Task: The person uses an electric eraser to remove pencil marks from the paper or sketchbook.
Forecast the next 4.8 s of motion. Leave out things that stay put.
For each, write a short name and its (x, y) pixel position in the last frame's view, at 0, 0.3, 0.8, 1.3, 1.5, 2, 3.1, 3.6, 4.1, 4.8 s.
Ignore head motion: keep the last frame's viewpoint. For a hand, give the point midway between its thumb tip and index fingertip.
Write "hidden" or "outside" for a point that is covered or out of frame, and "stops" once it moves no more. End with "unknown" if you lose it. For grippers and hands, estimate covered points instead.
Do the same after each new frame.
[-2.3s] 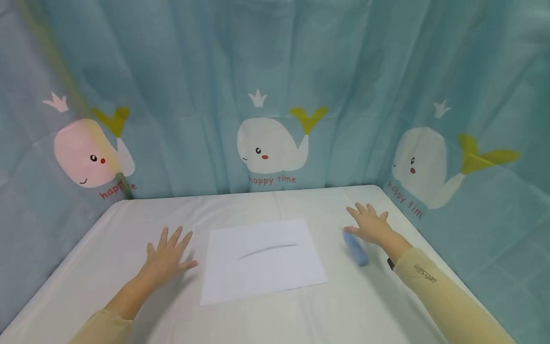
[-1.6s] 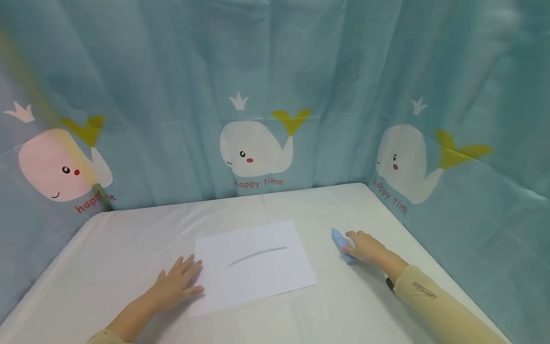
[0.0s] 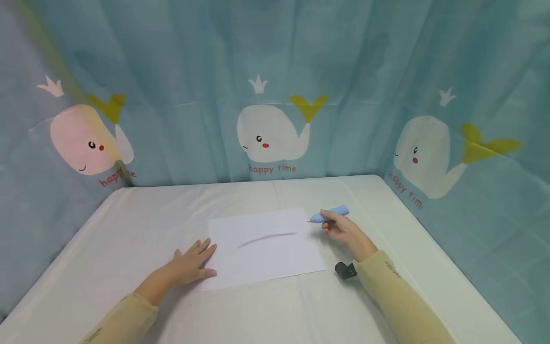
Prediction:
light blue electric eraser: (329, 214) (320, 216) (320, 216) (314, 218) stops
right hand: (318, 215) (305, 219) (303, 224) (300, 227) stops

